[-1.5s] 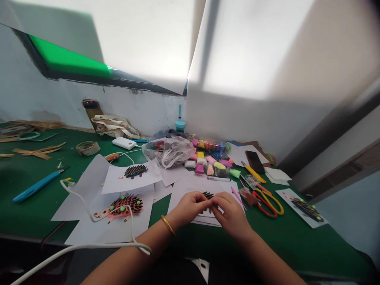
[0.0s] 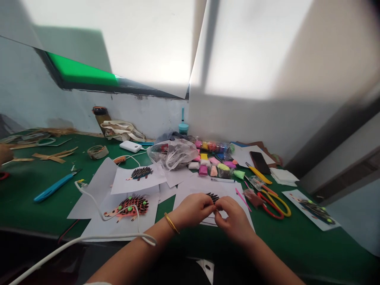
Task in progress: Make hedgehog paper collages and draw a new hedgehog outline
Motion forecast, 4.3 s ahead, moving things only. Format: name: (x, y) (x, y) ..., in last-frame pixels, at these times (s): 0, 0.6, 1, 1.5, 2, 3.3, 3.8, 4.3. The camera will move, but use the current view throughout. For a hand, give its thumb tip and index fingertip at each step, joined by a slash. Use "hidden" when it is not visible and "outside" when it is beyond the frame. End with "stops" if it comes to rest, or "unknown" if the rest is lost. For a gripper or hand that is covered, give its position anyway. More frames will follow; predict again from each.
left hand: (214, 208)/(212, 213) (217, 199)/(217, 200) (214, 198)/(211, 196) (209, 189)/(209, 194) (207, 190)/(205, 191) (215, 199)/(214, 206) (216, 198)/(215, 206) (220, 199)/(217, 208)
right hand: (218, 211)/(217, 213) (229, 200)/(227, 199) (225, 193)/(224, 196) (227, 191)/(224, 191) (227, 192)/(223, 189) (216, 204)/(214, 205) (218, 202)/(214, 202) (219, 204)/(214, 196)

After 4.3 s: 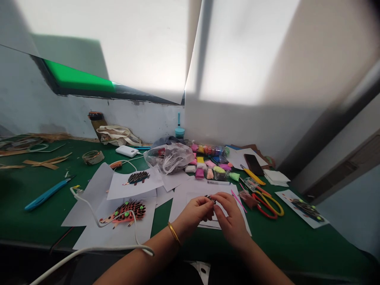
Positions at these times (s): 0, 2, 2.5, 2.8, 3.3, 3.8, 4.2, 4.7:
left hand: (215, 201)/(213, 210) (204, 180)/(224, 179) unknown
right hand: (215, 206)/(210, 198) (202, 220)/(196, 180) (200, 245)/(188, 193) (202, 227)/(195, 185) (213, 204)/(206, 179) (210, 209)/(206, 206) (217, 203)/(213, 199) (216, 204)/(212, 202)

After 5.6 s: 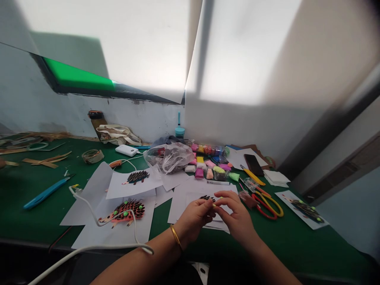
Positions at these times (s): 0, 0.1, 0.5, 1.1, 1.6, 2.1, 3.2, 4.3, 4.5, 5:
small yellow clay ball: (214, 205) (214, 206) (215, 206) (214, 204) (222, 197) hidden hidden hidden hidden hidden
left hand: (214, 200)/(215, 209) (215, 202)/(215, 210) (217, 203)/(217, 210) (217, 203)/(218, 209) (209, 195)/(207, 198) (197, 195)/(199, 193) (199, 201)/(204, 200) (194, 204)/(199, 191) (193, 208)/(201, 194) (193, 208)/(200, 193)
right hand: (215, 206)/(214, 207) (215, 207)/(215, 207) (215, 208)/(215, 205) (217, 206)/(214, 204) (226, 200)/(222, 195) (226, 202)/(222, 198) (226, 203)/(221, 199) (206, 200)/(203, 201) stops

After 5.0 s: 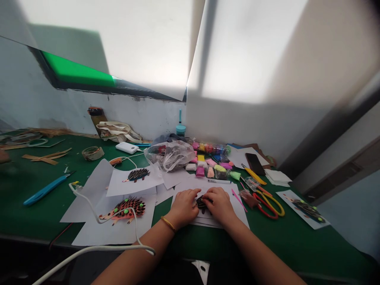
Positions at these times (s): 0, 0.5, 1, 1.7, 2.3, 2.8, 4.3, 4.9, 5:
left hand: (194, 206)/(201, 191) (194, 206)/(201, 191) (194, 205)/(201, 191) (194, 205)/(201, 191) (194, 205)/(201, 191) (194, 205)/(201, 192) (196, 200)/(200, 192) (192, 192)/(195, 185) (192, 190)/(195, 184)
right hand: (205, 198)/(203, 199) (209, 200)/(203, 199) (208, 201)/(202, 199) (209, 206)/(202, 199) (209, 210)/(203, 200) (207, 210)/(201, 199) (205, 211)/(201, 199) (225, 196)/(222, 196) (225, 195)/(223, 197)

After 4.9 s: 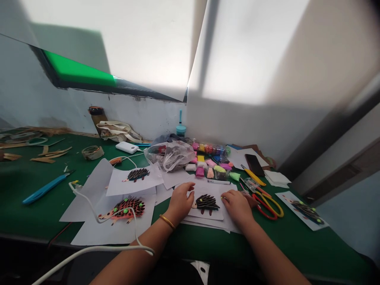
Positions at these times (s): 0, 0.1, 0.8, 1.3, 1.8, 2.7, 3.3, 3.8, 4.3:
left hand: (192, 193)/(195, 185) (192, 190)/(194, 185) (198, 190)/(199, 193) (195, 193)/(197, 196) stops
right hand: (224, 197)/(221, 197) (224, 196)/(222, 198) (222, 206)/(221, 205) (222, 206)/(217, 203) (220, 202)/(215, 202) stops

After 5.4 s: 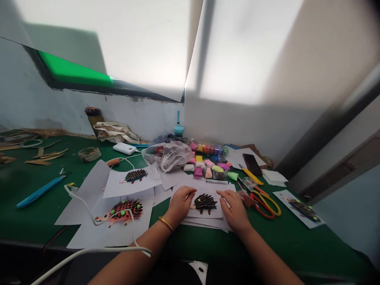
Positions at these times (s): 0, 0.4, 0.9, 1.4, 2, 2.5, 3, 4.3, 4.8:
small yellow clay piece: hidden hidden (210, 209) (209, 209) (211, 211) (221, 203) (229, 197) hidden hidden
left hand: (194, 193)/(197, 193) (210, 202)/(207, 208) (214, 210)/(209, 216) (210, 209)/(207, 215) (211, 222)/(206, 226) (202, 204)/(209, 201) (200, 194)/(199, 192) unknown
right hand: (221, 199)/(216, 192) (209, 207)/(206, 203) (211, 211)/(208, 213) (212, 212)/(210, 215) (214, 210)/(213, 214) (227, 199)/(224, 198) (230, 196)/(225, 190) (219, 259)/(210, 206) (218, 247)/(210, 201)

